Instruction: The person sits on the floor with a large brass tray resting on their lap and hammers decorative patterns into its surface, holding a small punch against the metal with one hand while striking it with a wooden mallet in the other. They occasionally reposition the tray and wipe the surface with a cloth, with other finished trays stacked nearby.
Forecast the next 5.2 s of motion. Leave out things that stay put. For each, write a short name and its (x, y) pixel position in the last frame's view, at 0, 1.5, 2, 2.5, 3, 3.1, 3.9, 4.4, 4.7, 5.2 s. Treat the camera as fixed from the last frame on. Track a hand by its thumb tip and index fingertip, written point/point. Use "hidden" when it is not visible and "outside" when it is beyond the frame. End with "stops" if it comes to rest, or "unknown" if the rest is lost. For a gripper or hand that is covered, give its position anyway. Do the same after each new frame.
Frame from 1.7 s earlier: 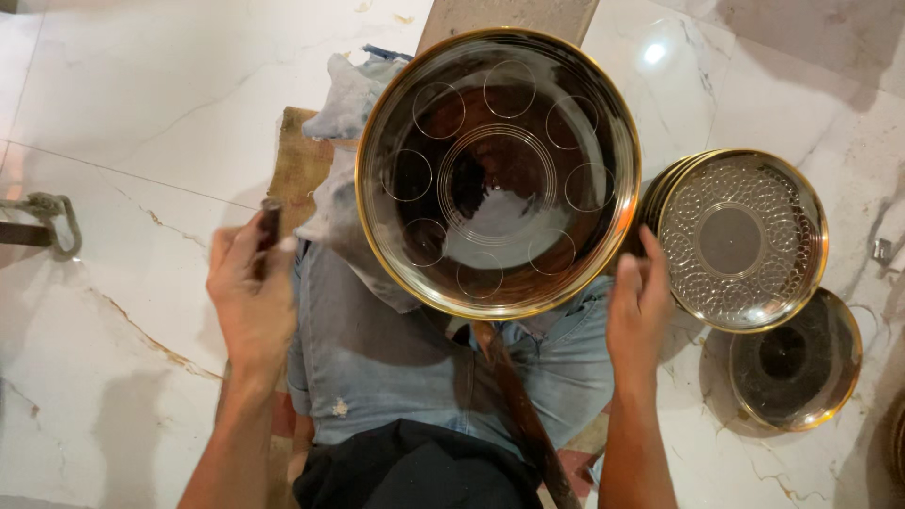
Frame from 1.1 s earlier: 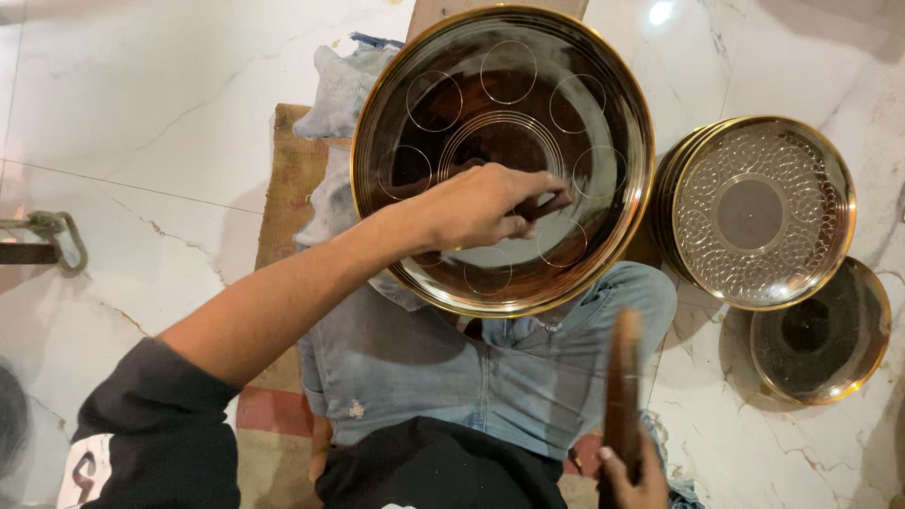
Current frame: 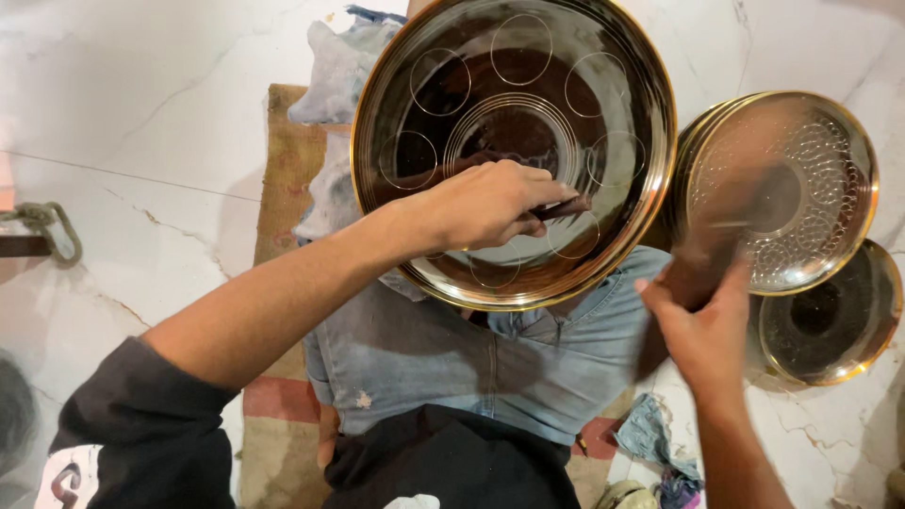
large brass tray with engraved circles: (512, 148) (513, 129) (505, 145) stops
small metal punch: (554, 211) (463, 167) (533, 218) (528, 222) (443, 227) (439, 222) (539, 195) (547, 244) (546, 250) (511, 210)
long wooden mallet: (707, 247) (624, 242) (657, 302) (662, 253) (686, 219) (559, 179) (685, 338) (646, 320) (625, 325) (663, 230)
left hand: (543, 239)/(580, 201) (480, 187)/(469, 150) (523, 247)/(556, 196) (497, 238)/(548, 211) (468, 226)/(445, 214) (468, 226)/(441, 215) (538, 226)/(565, 177) (519, 264)/(572, 244) (519, 263)/(565, 245) (507, 230)/(524, 195)
right hand: (642, 279)/(703, 231) (558, 273)/(619, 224) (604, 330)/(660, 298) (632, 296)/(693, 216) (625, 216)/(505, 139) (586, 218)/(508, 101) (628, 346)/(721, 320) (602, 357)/(682, 310) (597, 344)/(664, 303) (645, 288)/(695, 203)

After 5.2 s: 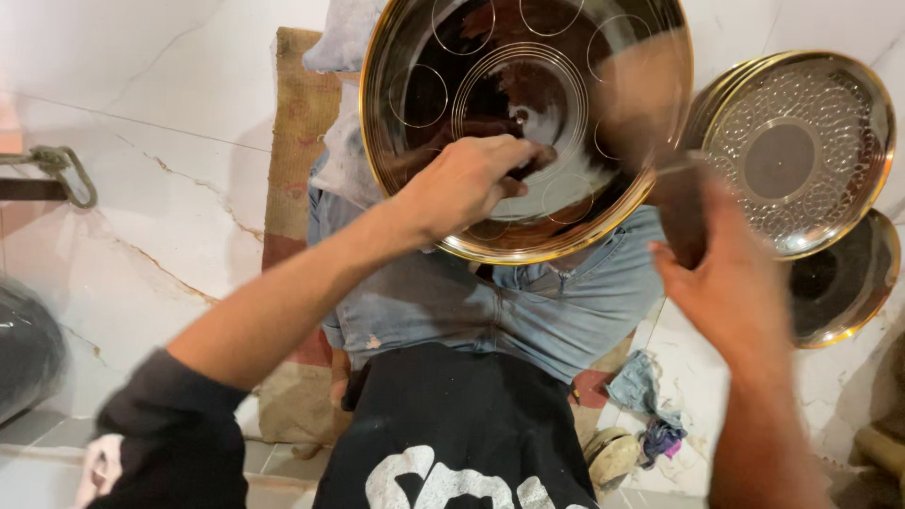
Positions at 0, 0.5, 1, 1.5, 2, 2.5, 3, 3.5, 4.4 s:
small metal punch: (526, 167) (453, 168) (455, 171) (462, 166) (511, 155) (550, 187) (539, 180) (543, 189) (455, 173)
long wooden mallet: (676, 191) (607, 135) (672, 152) (615, 141) (685, 150) (678, 264) (653, 261) (676, 238) (606, 126)
left hand: (520, 187)/(540, 152) (477, 177)/(455, 157) (482, 173)/(458, 159) (487, 176)/(470, 160) (522, 181)/(526, 144) (534, 201)/(567, 177) (527, 207)/(563, 161) (529, 212)/(561, 176) (474, 186)/(453, 168)
right hand: (652, 248)/(710, 165) (635, 163)/(547, 46) (675, 166)/(588, 93) (644, 183)/(570, 64) (668, 193)/(706, 82) (634, 292)/(699, 242) (608, 295)/(678, 246) (623, 267)/(692, 219) (615, 171)/(570, 68)

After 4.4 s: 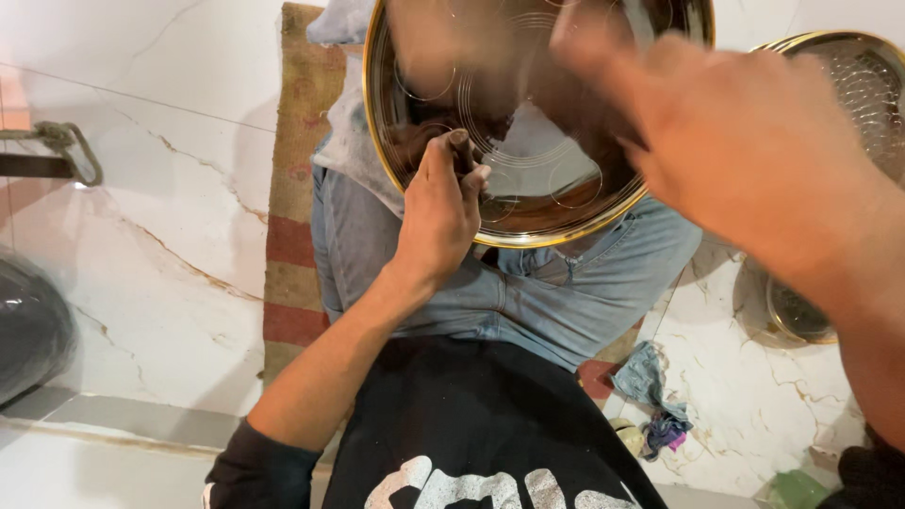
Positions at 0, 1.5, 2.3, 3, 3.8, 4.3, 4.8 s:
small metal punch: (462, 153) (525, 157) (565, 221) (564, 170) (544, 170) (495, 147) (450, 179)
long wooden mallet: (622, 99) (695, 191) (656, 317) (673, 317) (664, 237) (654, 149) (636, 145)
left hand: (481, 166)/(460, 148) (525, 178)/(545, 137) (542, 235)/(583, 221) (549, 193)/(594, 159) (525, 192)/(564, 159) (499, 164)/(508, 119) (475, 174)/(451, 166)
right hand: (629, 148)/(585, 36) (708, 232)/(686, 136) (594, 312)/(692, 306) (606, 299)/(705, 297) (621, 259)/(691, 206) (663, 180)/(647, 82) (608, 145)/(490, 56)

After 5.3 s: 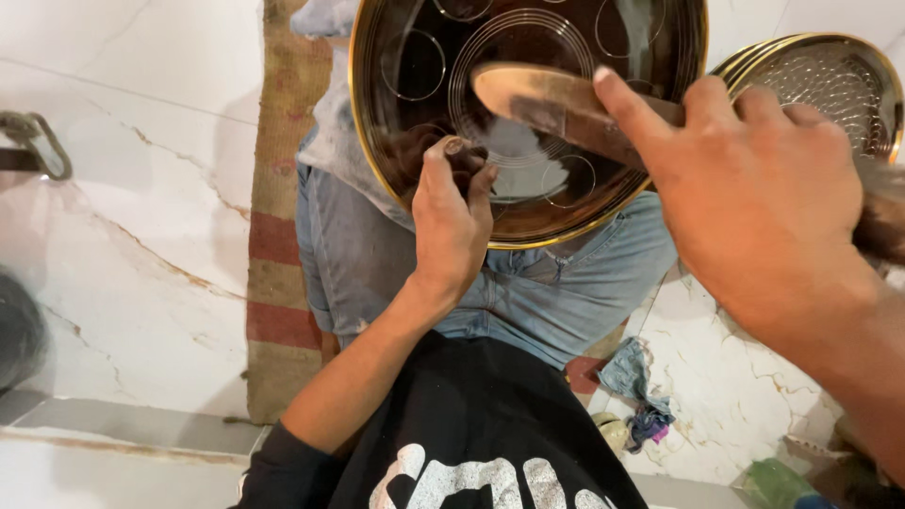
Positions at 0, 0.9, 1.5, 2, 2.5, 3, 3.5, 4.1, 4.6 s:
small metal punch: (461, 161) (489, 140) (554, 174) (562, 188) (428, 93) (512, 102) (510, 100) (519, 111) (564, 166)
long wooden mallet: (686, 148) (676, 135) (735, 219) (616, 292) (677, 171) (671, 234) (679, 104) (662, 101) (648, 240)
left hand: (488, 167)/(460, 145) (505, 161)/(495, 138) (541, 199)/(573, 164) (567, 197)/(603, 179) (460, 107)/(443, 74) (526, 138)/(527, 77) (527, 124)/(530, 69) (525, 140)/(532, 85) (548, 185)/(595, 166)
right hand: (686, 159)/(606, 64) (670, 160)/(631, 45) (637, 260)/(709, 208) (589, 309)/(647, 279) (592, 196)/(660, 156) (608, 256)/(639, 239) (675, 152)/(754, 28) (692, 158)/(684, 36) (624, 259)/(695, 220)

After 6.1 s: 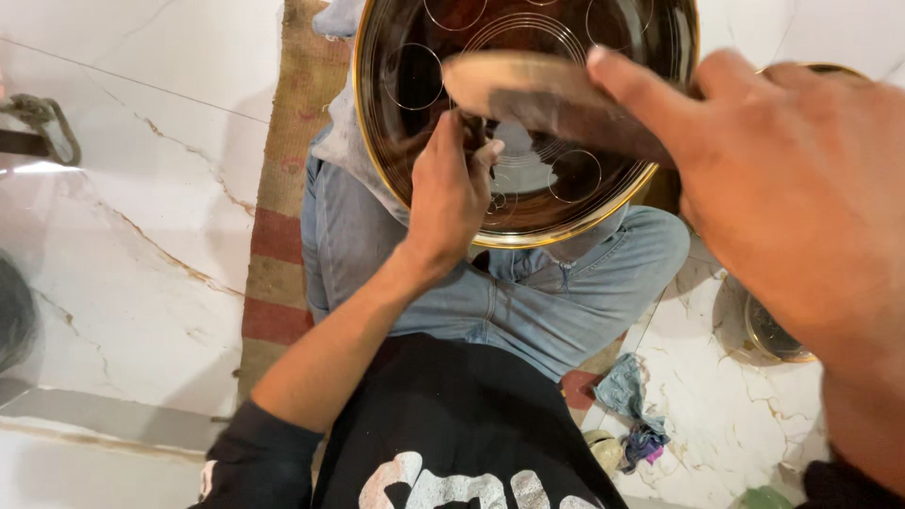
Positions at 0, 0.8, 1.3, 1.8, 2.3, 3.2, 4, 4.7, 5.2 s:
small metal punch: (474, 137) (546, 139) (564, 184) (558, 147) (502, 124) (497, 120) (529, 127) (523, 136) (462, 135)
long wooden mallet: (672, 134) (678, 183) (661, 268) (722, 245) (656, 135) (667, 80) (648, 256) (669, 181) (661, 137)
left hand: (497, 141)/(476, 124) (537, 164)/(558, 123) (533, 201)/(577, 185) (533, 169)/(581, 136) (514, 145)/(520, 97) (506, 148)/(506, 101) (527, 159)/(553, 107) (508, 161)/(542, 118) (474, 150)/(466, 119)
right hand: (677, 154)/(616, 44) (666, 237)/(714, 144) (615, 288)/(704, 259) (645, 249)/(768, 209) (665, 203)/(678, 101) (659, 178)/(651, 67) (594, 284)/(676, 242) (634, 228)/(690, 144) (668, 164)/(590, 60)

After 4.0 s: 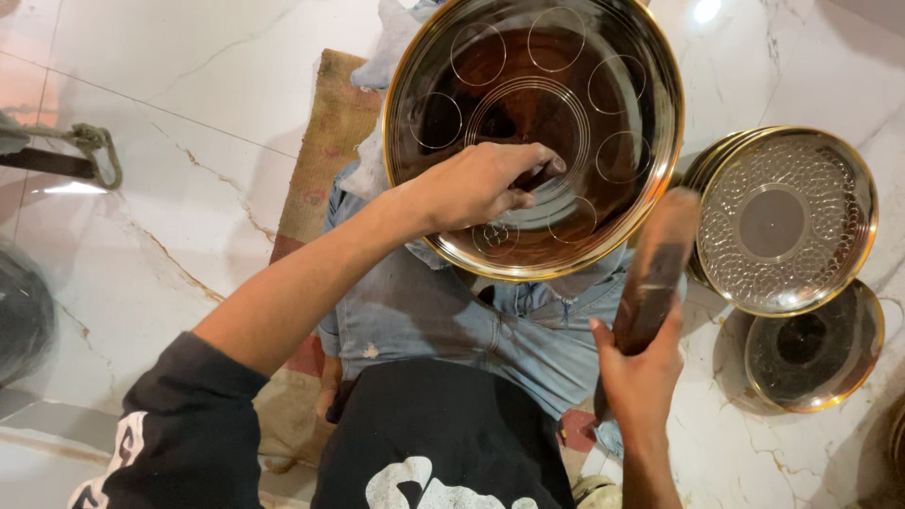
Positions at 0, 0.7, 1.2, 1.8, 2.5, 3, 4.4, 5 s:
small metal punch: (536, 175) (530, 182) (476, 179) (475, 181) (549, 225) (512, 178) (441, 231) (342, 175)
long wooden mallet: (646, 297) (663, 228) (653, 189) (602, 160) (634, 281) (666, 273) (613, 216) (669, 250)
left hand: (533, 203)/(558, 159) (516, 204)/(548, 167) (486, 193)/(479, 166) (490, 198)/(475, 185) (534, 245)/(551, 225) (516, 205)/(529, 152) (466, 225)/(442, 219) (363, 171)/(342, 164)
right hand: (595, 322)/(672, 285) (632, 270)/(681, 196) (661, 213)/(591, 123) (628, 195)/(554, 105) (621, 317)/(668, 270) (617, 305)/(703, 253) (594, 198)/(478, 144) (607, 286)/(687, 227)

